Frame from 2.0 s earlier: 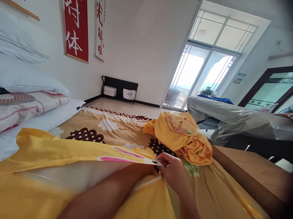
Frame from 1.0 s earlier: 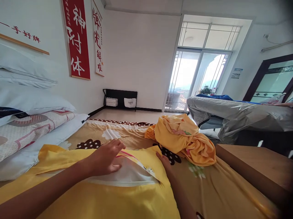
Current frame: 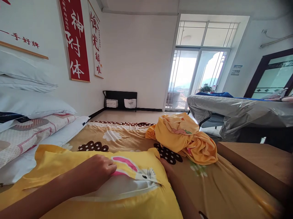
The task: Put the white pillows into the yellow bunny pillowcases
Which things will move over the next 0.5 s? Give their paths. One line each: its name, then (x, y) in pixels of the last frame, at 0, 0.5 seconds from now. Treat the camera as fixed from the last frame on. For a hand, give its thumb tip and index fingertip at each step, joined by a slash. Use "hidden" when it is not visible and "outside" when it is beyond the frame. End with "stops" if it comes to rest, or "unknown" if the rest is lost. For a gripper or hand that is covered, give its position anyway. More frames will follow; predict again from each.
left hand: (106, 171)/(104, 180) (105, 176)/(101, 186)

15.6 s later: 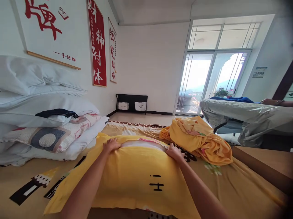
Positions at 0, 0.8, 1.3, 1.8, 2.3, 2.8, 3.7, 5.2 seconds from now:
yellow bunny pillowcase: (130, 176) (143, 171) (141, 175) (143, 176) (144, 183) (145, 180) (139, 178) (145, 180)
white pillow: (140, 144) (142, 133) (144, 148) (146, 145) (147, 151) (153, 151) (140, 150) (146, 148)
right hand: (167, 150)/(170, 144) (187, 133)/(183, 127) (181, 149)/(174, 138) (170, 140)/(165, 135) (156, 146)/(157, 143) (151, 112)/(155, 113) (150, 142)/(150, 145) (212, 200)/(209, 195)

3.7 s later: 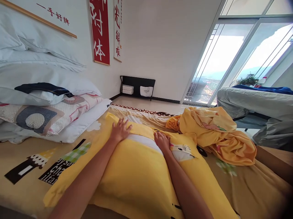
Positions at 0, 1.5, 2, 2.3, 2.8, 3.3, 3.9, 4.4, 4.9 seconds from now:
yellow bunny pillowcase: (140, 170) (147, 175) (144, 171) (140, 175) (144, 181) (143, 174) (153, 166) (149, 164) (147, 165)
white pillow: (143, 141) (150, 140) (151, 135) (145, 144) (153, 142) (149, 146) (146, 141) (147, 145) (145, 143)
left hand: (131, 126)/(128, 120) (89, 162)/(91, 151) (88, 154)/(89, 155) unknown
right hand: (155, 133)/(154, 136) (226, 207)/(218, 198) (238, 210)/(229, 210) outside (182, 182)/(184, 164) (201, 140)/(205, 150) (201, 159)/(201, 163) (198, 157)/(197, 160) (203, 156)/(201, 161)

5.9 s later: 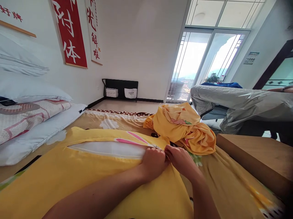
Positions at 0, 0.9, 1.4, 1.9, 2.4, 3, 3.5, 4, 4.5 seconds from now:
left hand: (168, 159)/(164, 159) (163, 154)/(162, 158) (161, 153)/(161, 158) (159, 153)/(160, 157) (158, 153)/(161, 157) (150, 149)/(149, 154) (156, 163)/(159, 160) (161, 162)/(159, 160) (163, 156)/(160, 158)
right hand: (168, 152)/(168, 158) (168, 157)/(165, 161) (167, 156)/(167, 163) (168, 158)/(168, 163) (165, 158)/(164, 161) (167, 159)/(166, 161) (169, 157)/(168, 160) (170, 158)/(169, 159) (172, 157)/(171, 159)

